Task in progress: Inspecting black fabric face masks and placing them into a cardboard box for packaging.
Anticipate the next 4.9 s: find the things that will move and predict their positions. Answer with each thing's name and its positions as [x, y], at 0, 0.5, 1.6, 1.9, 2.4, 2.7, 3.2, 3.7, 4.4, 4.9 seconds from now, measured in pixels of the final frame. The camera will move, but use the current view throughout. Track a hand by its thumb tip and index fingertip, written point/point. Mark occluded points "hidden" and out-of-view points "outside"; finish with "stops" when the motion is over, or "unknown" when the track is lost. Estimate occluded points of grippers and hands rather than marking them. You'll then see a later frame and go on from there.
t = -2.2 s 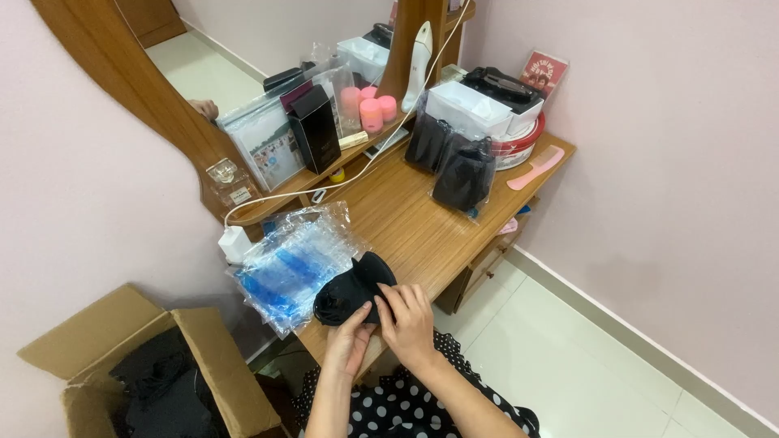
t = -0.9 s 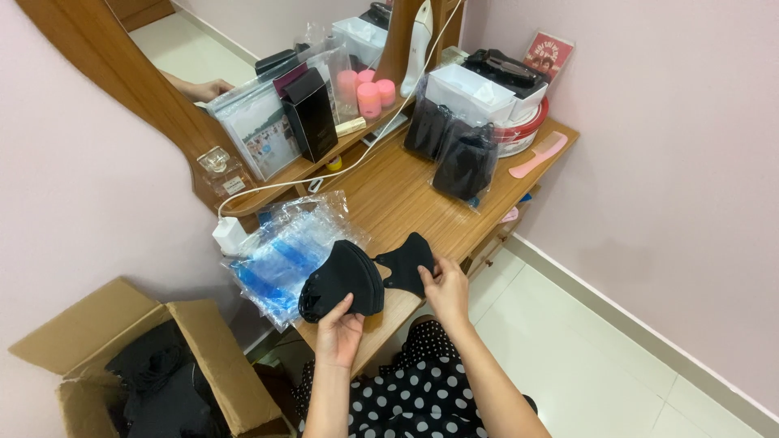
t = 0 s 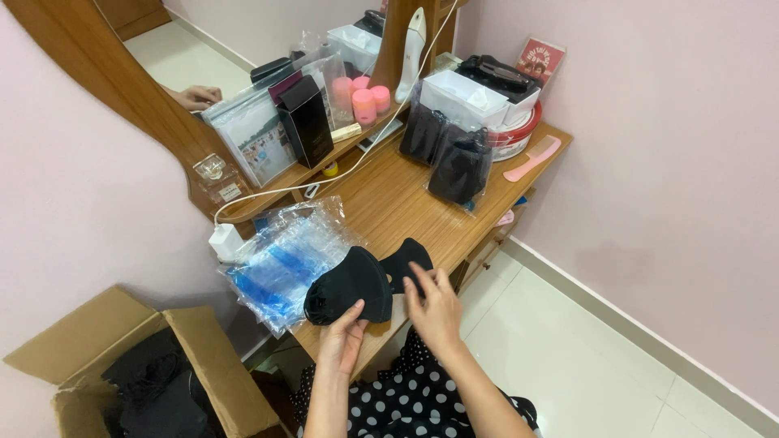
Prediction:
black face mask: hidden hidden [399, 249] [404, 263] stops
left hand: [363, 304]/[348, 285] [363, 305]/[351, 288] [345, 303]/[336, 283] [344, 299]/[335, 288] [348, 302]/[341, 285] [351, 302]/[342, 284] [357, 304]/[341, 284] stops
right hand: [407, 280]/[411, 262] [374, 301]/[383, 268] [421, 265]/[420, 262] [424, 272]/[427, 266] [418, 275]/[435, 253] [412, 281]/[424, 262] [412, 282]/[423, 263] [410, 282]/[409, 266] [372, 301]/[377, 266] [377, 296]/[378, 290]

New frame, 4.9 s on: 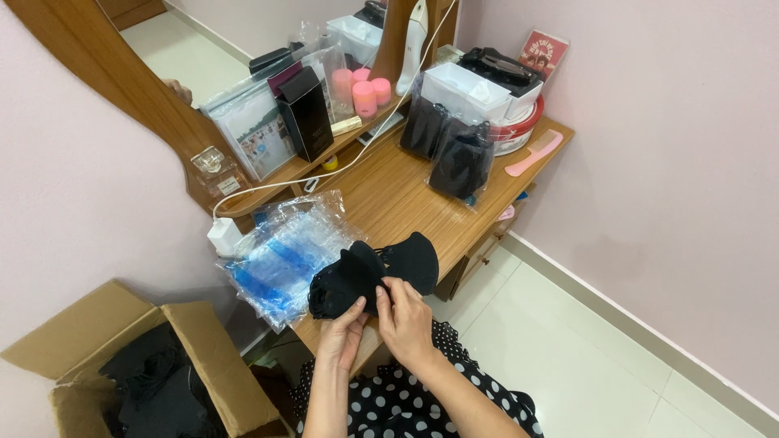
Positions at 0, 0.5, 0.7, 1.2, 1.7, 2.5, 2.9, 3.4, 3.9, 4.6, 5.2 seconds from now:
black face mask: [363, 268] [356, 274] [358, 305] [409, 258] [410, 260] [411, 256] [411, 256] [411, 256] [411, 256] hidden hidden
black face mask: hidden hidden hidden hidden hidden hidden hidden [364, 265] [366, 266] [406, 256] [407, 259]
left hand: [364, 301]/[352, 285] [363, 305]/[350, 289] [359, 303]/[355, 293] [353, 299]/[341, 289] [353, 301]/[343, 289] [364, 296]/[352, 287] [369, 297]/[358, 290] [366, 300]/[354, 289] [364, 298]/[351, 285] [348, 296]/[337, 285] [353, 301]/[344, 287]
right hand: [380, 291]/[381, 285] [377, 295]/[372, 288] [371, 301]/[366, 296] [429, 265]/[433, 258] [429, 269]/[434, 258] [411, 273]/[407, 262] [385, 284]/[380, 265] [372, 293]/[376, 284] [378, 292]/[378, 287] [423, 265]/[425, 260] [423, 270]/[433, 256]

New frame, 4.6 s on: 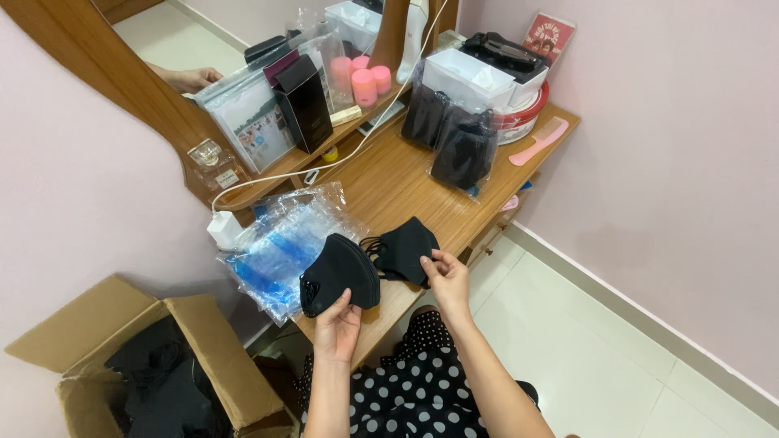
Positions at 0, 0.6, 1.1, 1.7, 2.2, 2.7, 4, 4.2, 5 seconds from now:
black face mask: hidden hidden hidden hidden [368, 261] [365, 262] [407, 251] [405, 248] [412, 255]
left hand: [348, 291]/[337, 280] [353, 295]/[344, 282] [364, 291]/[351, 277] [375, 293]/[356, 279] [371, 290]/[359, 281] [370, 290]/[358, 278] [347, 290]/[337, 281] [350, 290]/[341, 280] [363, 291]/[343, 277]
right hand: [424, 259]/[427, 253] [424, 264]/[435, 249] [421, 266]/[428, 250] [388, 281]/[387, 259] [378, 292]/[382, 279] [382, 286]/[383, 282] [418, 265]/[424, 248] [410, 269]/[409, 254] [407, 278]/[408, 263]

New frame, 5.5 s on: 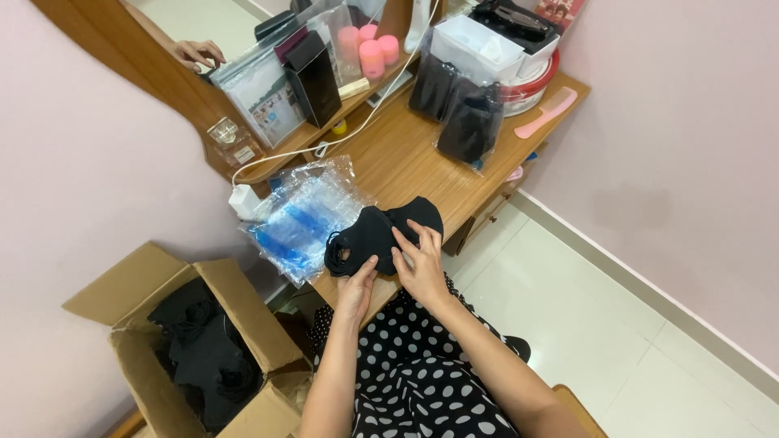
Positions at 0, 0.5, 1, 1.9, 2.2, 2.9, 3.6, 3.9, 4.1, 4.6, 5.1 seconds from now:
stack of black face masks: [363, 243] [360, 241] [352, 247] [346, 243] [346, 241] [360, 242] stops
black face mask: hidden hidden [376, 231] [394, 200] [407, 220] [413, 217] stops
left hand: [378, 255]/[359, 240] [375, 253]/[358, 239] [373, 253]/[357, 241] [349, 256]/[340, 244] [352, 255]/[342, 245] [366, 257]/[354, 241] [370, 256]/[361, 246] [371, 258]/[361, 248] [371, 252]/[360, 243] [370, 259]/[361, 243] [371, 260]/[359, 242]
right hand: [395, 250]/[391, 228] [388, 256]/[389, 228] [383, 259]/[385, 244] [412, 219]/[413, 216] [425, 230]/[435, 219] [423, 235]/[424, 217] [406, 236]/[400, 224] [394, 249]/[391, 229] [388, 255]/[387, 228] [384, 251]/[387, 247] [389, 244]/[384, 239]

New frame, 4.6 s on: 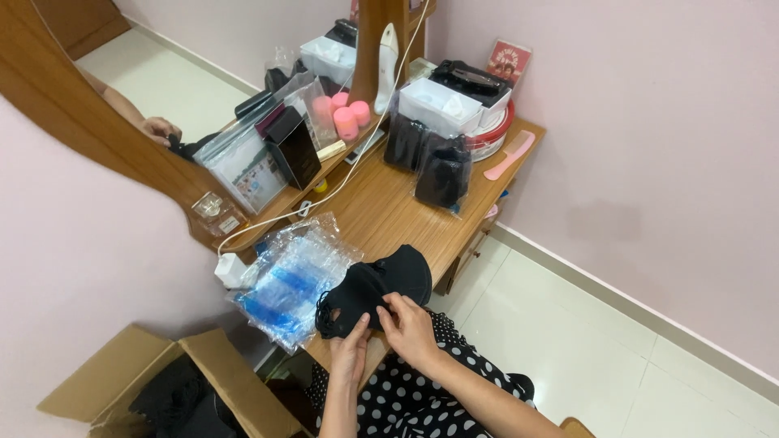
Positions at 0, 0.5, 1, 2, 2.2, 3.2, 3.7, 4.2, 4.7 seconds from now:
black face mask: [370, 285] [371, 285] [400, 270] [402, 274] [403, 274] [405, 272] [405, 272] hidden hidden
black face mask: hidden hidden hidden hidden hidden [366, 286] [366, 285] [394, 267] [401, 274]
left hand: [366, 317]/[355, 302] [367, 318]/[353, 300] [348, 316]/[338, 298] [366, 318]/[354, 308] [365, 316]/[352, 305] [368, 314]/[354, 304] [369, 316]/[353, 303] [351, 320]/[340, 311] [360, 320]/[350, 310]
right hand: [379, 309]/[382, 304] [384, 303]/[379, 300] [419, 277]/[424, 270] [419, 288]/[420, 274] [418, 290]/[420, 274] [380, 315]/[374, 296] [375, 311]/[371, 304] [411, 276]/[415, 268] [417, 285]/[426, 268]

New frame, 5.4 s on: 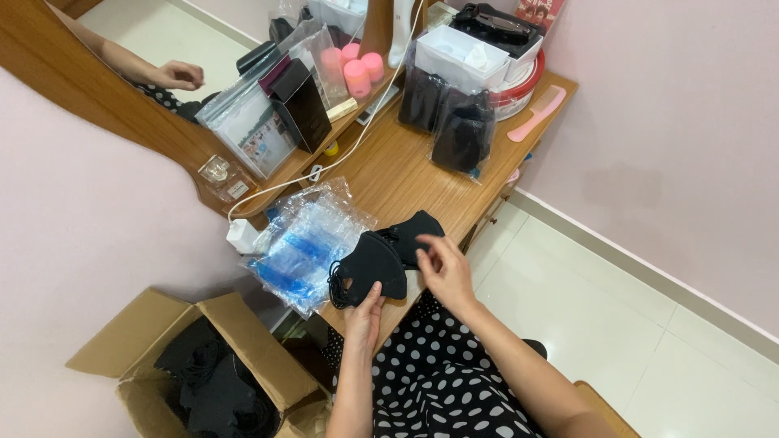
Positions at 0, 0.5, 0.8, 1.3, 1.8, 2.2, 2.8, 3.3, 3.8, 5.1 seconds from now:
black face mask: hidden hidden [379, 253] [380, 254] [393, 225] [413, 239] [414, 241] [414, 241] [421, 233] hidden
right hand: [419, 253]/[417, 239] [395, 271]/[395, 256] [396, 274]/[393, 262] [394, 277]/[391, 273] [413, 242]/[416, 236] [432, 247]/[438, 234] [434, 253]/[433, 236] [435, 251]/[433, 233] [397, 267]/[394, 251] [430, 250]/[440, 236]

